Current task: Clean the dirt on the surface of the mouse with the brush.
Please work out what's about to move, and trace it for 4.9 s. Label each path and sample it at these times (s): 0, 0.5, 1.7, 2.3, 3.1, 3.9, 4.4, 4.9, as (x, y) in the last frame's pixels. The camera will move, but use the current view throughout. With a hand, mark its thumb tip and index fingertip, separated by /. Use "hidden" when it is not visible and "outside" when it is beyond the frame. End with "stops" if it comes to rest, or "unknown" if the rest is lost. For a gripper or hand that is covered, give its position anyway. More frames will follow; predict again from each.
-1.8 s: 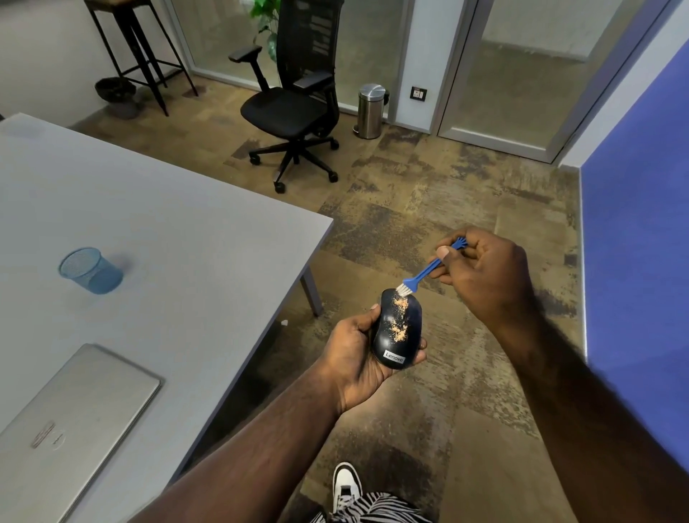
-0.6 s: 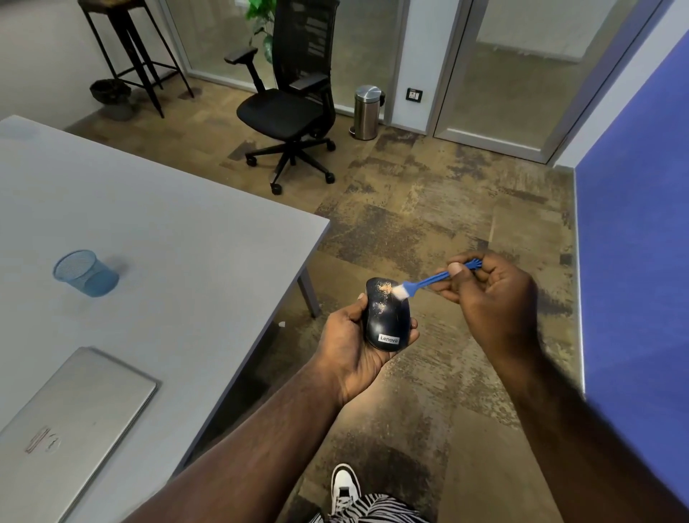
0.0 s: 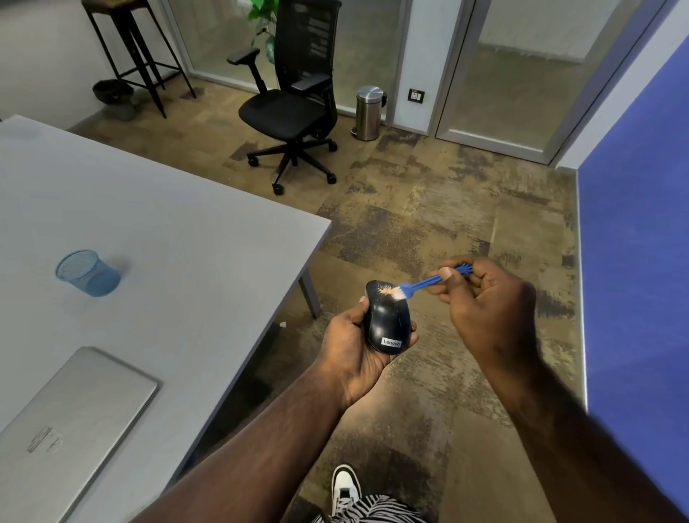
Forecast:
small blue brush: (431, 281) (442, 273) (412, 297) (423, 290) (436, 263) (426, 276) (429, 278) (429, 271)
right hand: (447, 269)/(441, 260) (460, 261)/(455, 254) (429, 285)/(420, 278) (441, 282)/(433, 272) (453, 252)/(446, 247) (441, 258)/(434, 258) (443, 260)/(436, 259) (443, 253)/(437, 251)

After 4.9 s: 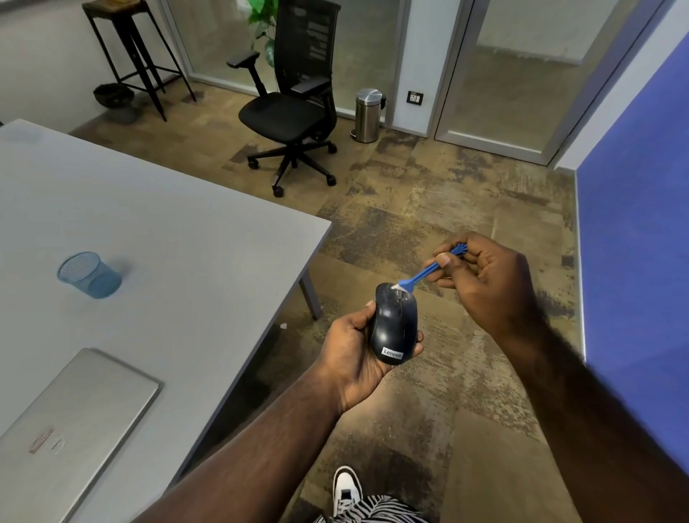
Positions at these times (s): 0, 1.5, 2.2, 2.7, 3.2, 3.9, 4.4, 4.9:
small blue brush: (428, 270) (446, 271) (444, 277) (425, 267) (413, 280) (429, 283) (419, 284) (400, 324)
right hand: (442, 252)/(436, 249) (464, 256)/(456, 254) (462, 260)/(457, 258) (441, 251)/(434, 248) (426, 262)/(419, 260) (443, 261)/(435, 260) (432, 271)/(424, 266) (409, 301)/(399, 298)

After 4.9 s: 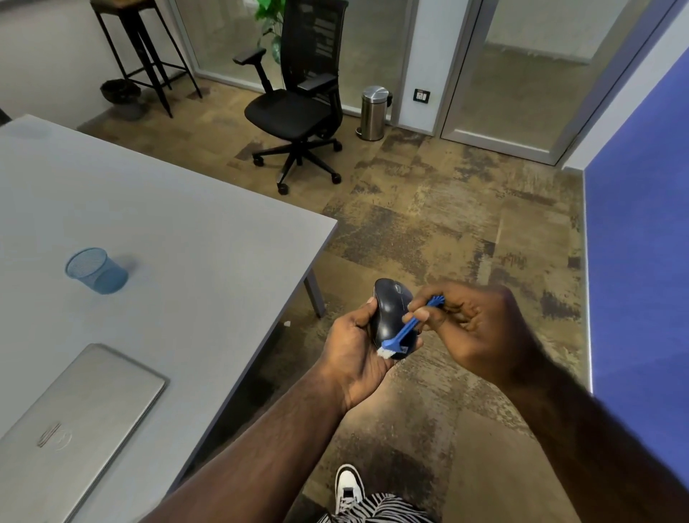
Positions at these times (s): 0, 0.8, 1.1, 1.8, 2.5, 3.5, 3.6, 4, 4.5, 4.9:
small blue brush: (410, 326) (446, 273) (443, 268) (437, 281) (443, 266) (435, 278) (439, 279) (445, 270) (445, 272) (419, 284)
right hand: (420, 302)/(410, 299) (464, 268)/(455, 260) (459, 257)/(451, 254) (453, 260)/(447, 258) (456, 249)/(451, 245) (451, 266)/(444, 263) (457, 265)/(451, 263) (464, 262)/(457, 257) (462, 254)/(454, 253) (436, 271)/(428, 266)

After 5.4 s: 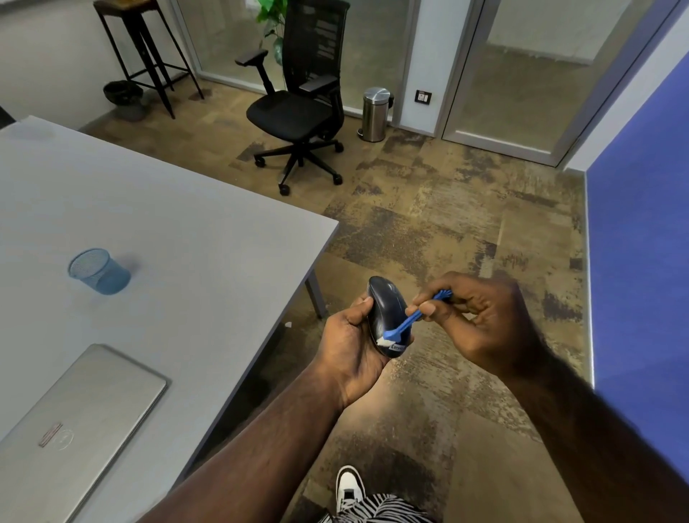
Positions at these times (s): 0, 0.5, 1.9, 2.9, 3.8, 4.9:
black computer mouse: (389, 316) (389, 315) (376, 321) (374, 319) (379, 324) (371, 316)
small blue brush: (413, 317) (419, 292) (426, 293) (416, 292) (419, 269) (426, 293)
left hand: (372, 300)/(395, 297) (379, 300)/(393, 286) (357, 306)/(395, 305) (353, 305)/(394, 302) (360, 309)/(398, 304) (352, 304)/(391, 300)
right hand: (424, 295)/(416, 292) (434, 285)/(426, 280) (444, 272)/(436, 268) (433, 283)/(425, 277) (438, 258)/(428, 250) (440, 278)/(431, 273)

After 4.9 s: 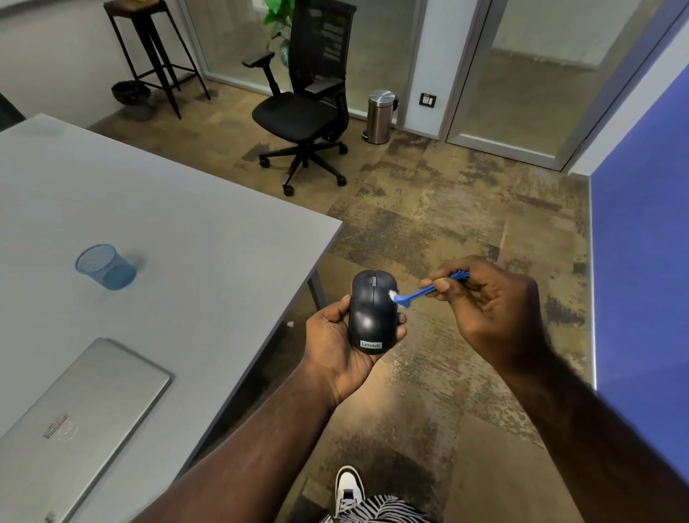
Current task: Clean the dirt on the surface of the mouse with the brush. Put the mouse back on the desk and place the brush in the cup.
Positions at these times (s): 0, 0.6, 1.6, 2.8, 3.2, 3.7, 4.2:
black computer mouse: (374, 312) (350, 308) (162, 317) (184, 306) stops
small blue brush: (428, 289) (417, 264) (180, 278) (190, 287) (194, 282) (126, 249) (97, 254)
left hand: (355, 300)/(393, 297) (329, 297)/(365, 290) (155, 319)/(164, 316) (179, 309)/(180, 313) (175, 308)/(168, 313) (94, 359)/(76, 354) (93, 385)/(71, 383)
right hand: (443, 274)/(434, 269) (447, 254)/(438, 251) (188, 292)/(178, 296) (198, 292)/(196, 297) (202, 286)/(201, 289) (135, 246)/(135, 246) (103, 245)/(100, 244)

